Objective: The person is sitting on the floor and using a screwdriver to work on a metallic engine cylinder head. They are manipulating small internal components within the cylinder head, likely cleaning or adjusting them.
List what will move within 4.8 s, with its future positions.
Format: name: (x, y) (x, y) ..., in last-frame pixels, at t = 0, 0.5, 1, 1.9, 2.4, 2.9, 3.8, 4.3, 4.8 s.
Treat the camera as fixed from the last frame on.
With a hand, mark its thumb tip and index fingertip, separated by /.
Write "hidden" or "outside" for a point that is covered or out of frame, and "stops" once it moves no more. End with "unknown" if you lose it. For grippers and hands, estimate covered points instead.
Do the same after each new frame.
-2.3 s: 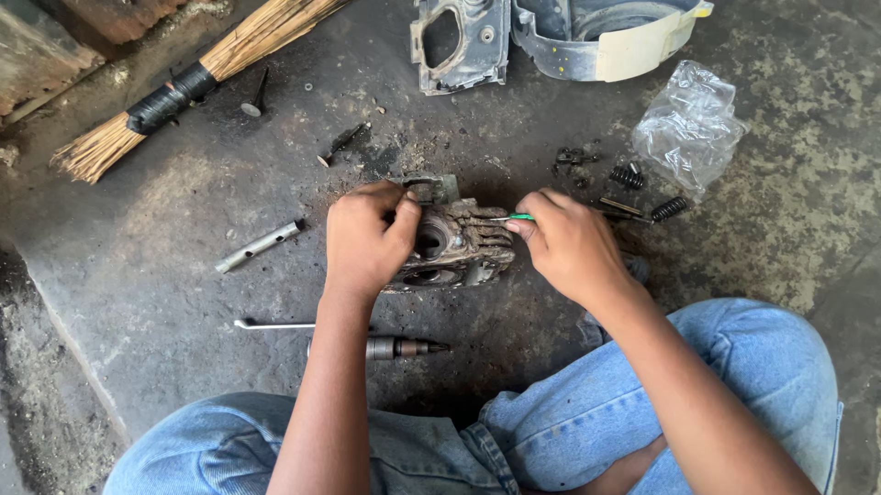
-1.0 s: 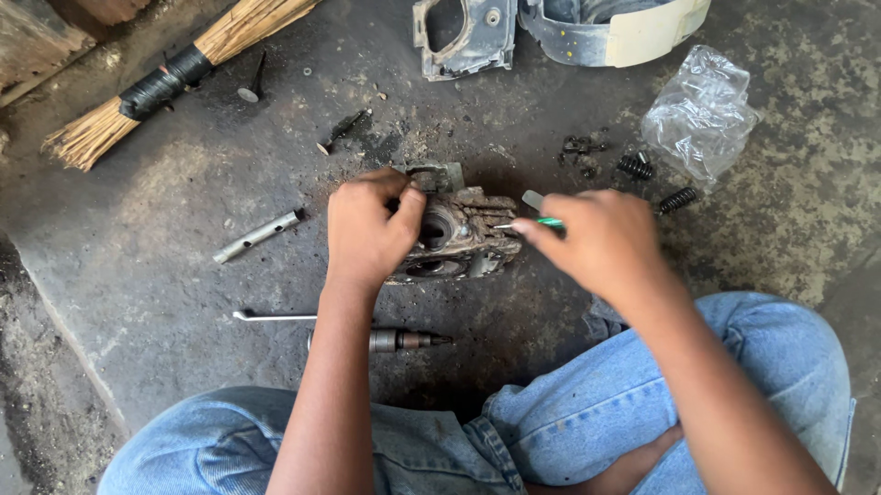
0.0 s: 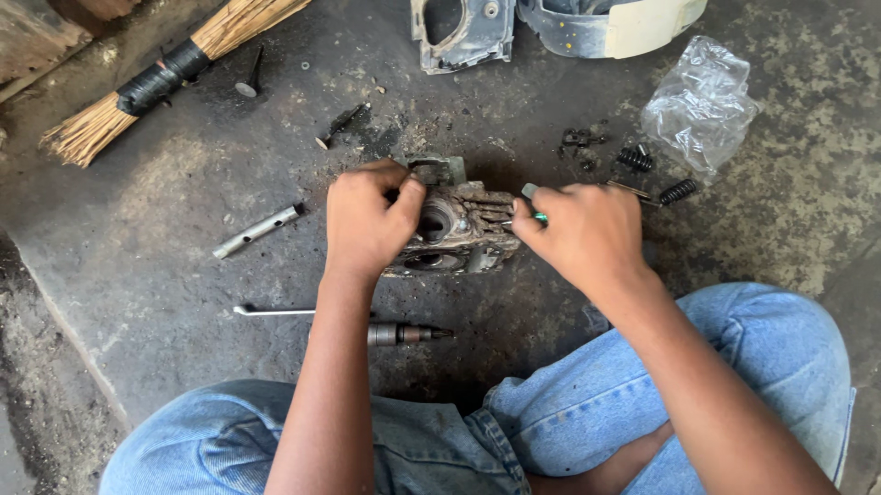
green-handled screwdriver: (534, 216) (519, 214) (592, 173) (515, 205) (717, 139) (547, 186) (558, 182) (531, 210) (512, 208)
right hand: (519, 199)/(535, 205) (530, 208)/(550, 240) (606, 156)/(607, 196) (519, 191)/(536, 223) (758, 126)/(714, 151) (563, 162)/(574, 193) (564, 160)/(563, 202) (536, 189)/(560, 226) (509, 182)/(542, 224)

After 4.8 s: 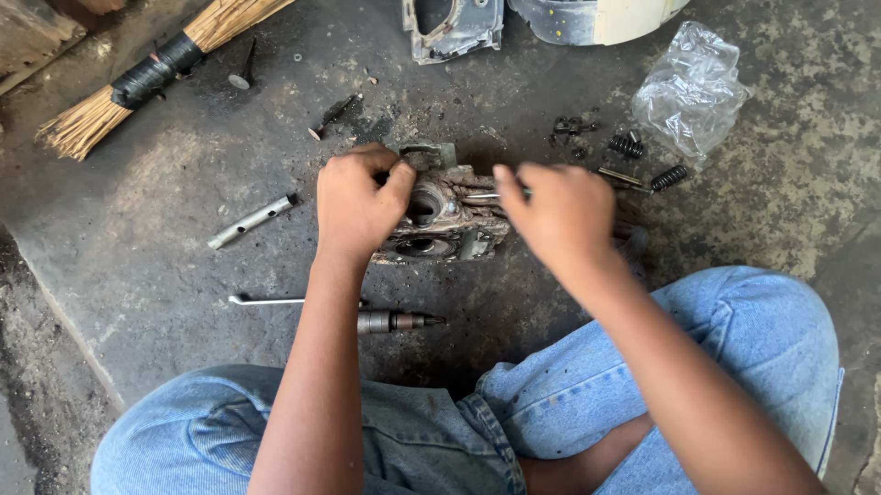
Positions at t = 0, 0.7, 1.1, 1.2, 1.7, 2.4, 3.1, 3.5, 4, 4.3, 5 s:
green-handled screwdriver: (501, 195) (500, 191) (561, 149) (536, 161) (491, 197) (520, 178) (506, 177) (505, 160) (502, 190) (528, 152) (536, 179)
right hand: (498, 169)/(531, 211) (506, 164)/(522, 214) (574, 115)/(570, 167) (555, 130)/(565, 174) (497, 164)/(518, 208) (538, 144)/(552, 184) (522, 148)/(533, 199) (512, 151)/(528, 205) (511, 155)/(533, 194) (542, 131)/(550, 190) (540, 153)/(570, 201)

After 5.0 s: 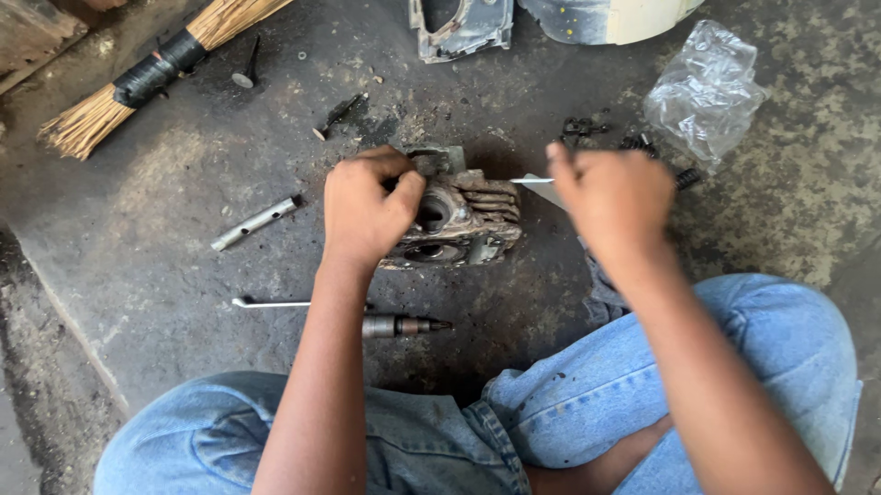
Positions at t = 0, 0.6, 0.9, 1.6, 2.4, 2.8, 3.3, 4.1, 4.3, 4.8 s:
green-handled screwdriver: (548, 180) (521, 200) (596, 154) (554, 201) (636, 131) (544, 213) (603, 152) (527, 214) stops
right hand: (552, 154)/(583, 203) (523, 174)/(555, 221) (602, 135)/(584, 152) (554, 167)/(583, 204) (656, 103)/(636, 145) (548, 175)/(579, 217) (592, 131)/(600, 171) (532, 177)/(556, 214) (534, 172)/(554, 202) (535, 180)/(555, 223)

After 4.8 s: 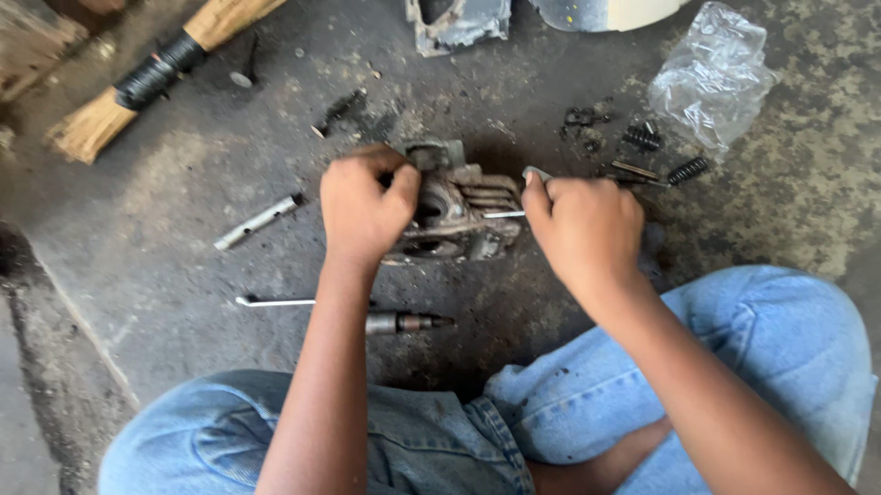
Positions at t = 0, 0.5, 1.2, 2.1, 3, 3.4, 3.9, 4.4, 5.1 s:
green-handled screwdriver: (520, 214) (508, 209) (534, 195) (516, 197) (523, 205) (516, 210) (521, 207) (539, 231) (529, 213)
left hand: (407, 167)/(407, 168) (404, 179)/(409, 177) (404, 175)/(408, 175) (404, 178)/(409, 177) (409, 186)/(414, 187) (407, 174)/(410, 177) stops
right hand: (530, 176)/(552, 219) (517, 170)/(539, 229) (536, 173)/(570, 208) (521, 187)/(538, 194) (524, 198)/(529, 197) (510, 201)/(522, 204) (539, 185)/(543, 211) (537, 242)/(547, 232) (548, 228)/(561, 218)

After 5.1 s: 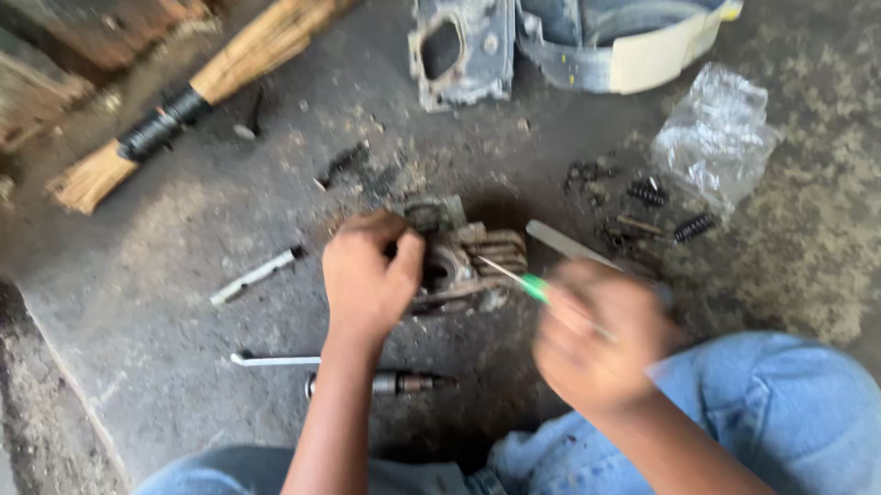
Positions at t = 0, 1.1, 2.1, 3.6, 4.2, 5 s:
green-handled screwdriver: (534, 287) (523, 267) (577, 223) (622, 224) (518, 267) (584, 229)
right hand: (555, 306)/(568, 292) (514, 239)/(540, 258) (574, 198)/(569, 229) (629, 179)/(618, 230) (501, 272)/(521, 261) (582, 279)/(604, 261)

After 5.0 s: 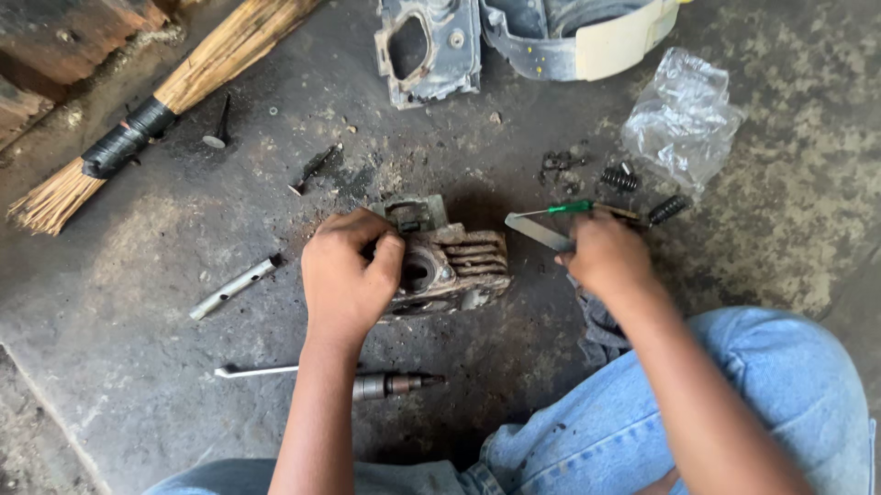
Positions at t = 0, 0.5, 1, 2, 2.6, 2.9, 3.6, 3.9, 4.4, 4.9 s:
flat metal scraper blade: (542, 234) (525, 195) (462, 261) hidden (446, 282) (454, 275) (503, 263) (445, 280) (451, 300) (448, 281)
left hand: (389, 237)/(391, 238) (393, 241)/(393, 237) (391, 238)/(391, 237) (393, 227)/(392, 219) (386, 243)/(393, 237) (393, 245)/(399, 239) (387, 241)/(391, 238) (391, 238)/(392, 235) (390, 234)/(392, 233) (392, 229)/(392, 226)
right hand: (559, 263)/(579, 245) (556, 223)/(557, 210) (498, 280)/(508, 275) (542, 234)/(549, 229) (470, 237)/(513, 258) (464, 256)/(508, 266) (518, 221)/(512, 240) (466, 247)/(518, 257) (465, 248)/(486, 263) (473, 232)/(519, 254)

